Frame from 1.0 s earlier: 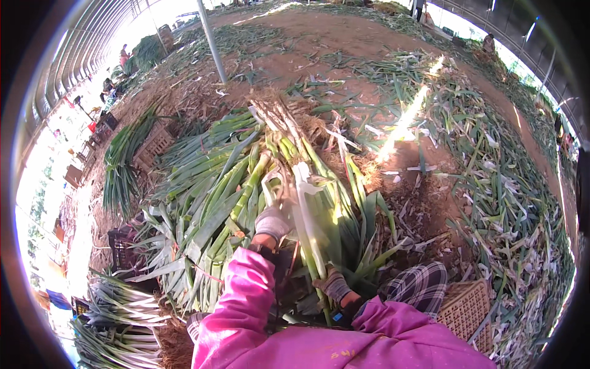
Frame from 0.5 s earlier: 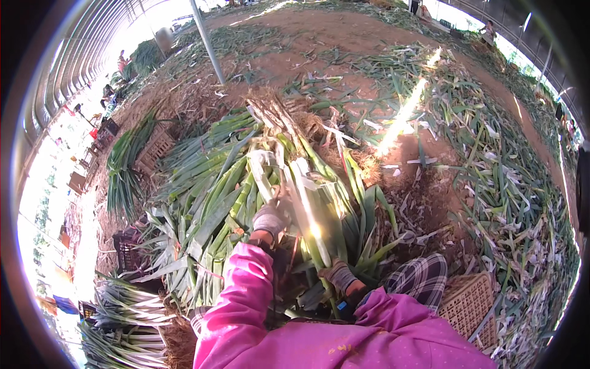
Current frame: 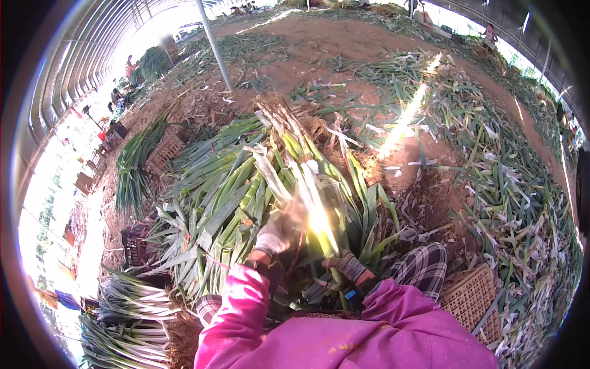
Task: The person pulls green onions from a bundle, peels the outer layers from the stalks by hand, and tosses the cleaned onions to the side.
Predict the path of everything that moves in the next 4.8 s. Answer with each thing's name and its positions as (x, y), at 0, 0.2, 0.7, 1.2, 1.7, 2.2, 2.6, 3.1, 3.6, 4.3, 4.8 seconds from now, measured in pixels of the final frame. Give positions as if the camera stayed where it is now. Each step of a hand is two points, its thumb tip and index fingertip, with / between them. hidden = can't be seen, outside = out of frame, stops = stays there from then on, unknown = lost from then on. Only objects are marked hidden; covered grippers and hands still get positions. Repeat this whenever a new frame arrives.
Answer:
bunch of green onions with white stalks: (319, 221) (376, 196) (370, 171) (318, 183) (315, 207) (326, 206) (324, 202) (328, 206) (331, 206) (321, 227) (319, 227)
left hand: (294, 232)/(286, 215) (290, 255)/(287, 231) (312, 236)/(313, 222) (293, 234)/(284, 214) (291, 261)/(282, 237) (292, 201)/(287, 184) (285, 162)/(284, 159) (298, 174)/(299, 164) (301, 242)/(299, 221) (300, 275)/(294, 247) (297, 213)/(298, 200)
right hand: (324, 262)/(325, 255) (360, 227)/(362, 221) (358, 186)/(361, 186) (306, 197)/(309, 196) (308, 230)/(314, 226) (319, 237)/(329, 233) (319, 236)/(328, 230) (326, 241)/(335, 238) (327, 248)/(332, 240) (320, 266)/(322, 261) (318, 270)/(325, 260)

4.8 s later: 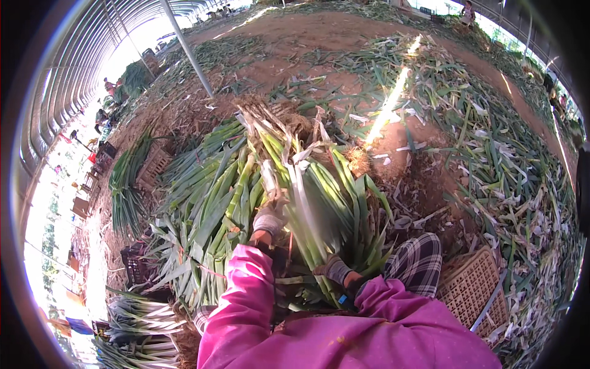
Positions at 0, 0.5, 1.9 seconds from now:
bunch of green onions with white stalks: (307, 226) (303, 223) (280, 216)
left hand: (281, 215)/(281, 201) (253, 221)/(237, 208) (281, 245)/(282, 230)
right hand: (310, 270)/(318, 258) (308, 269)/(311, 260) (512, 100)/(515, 96)

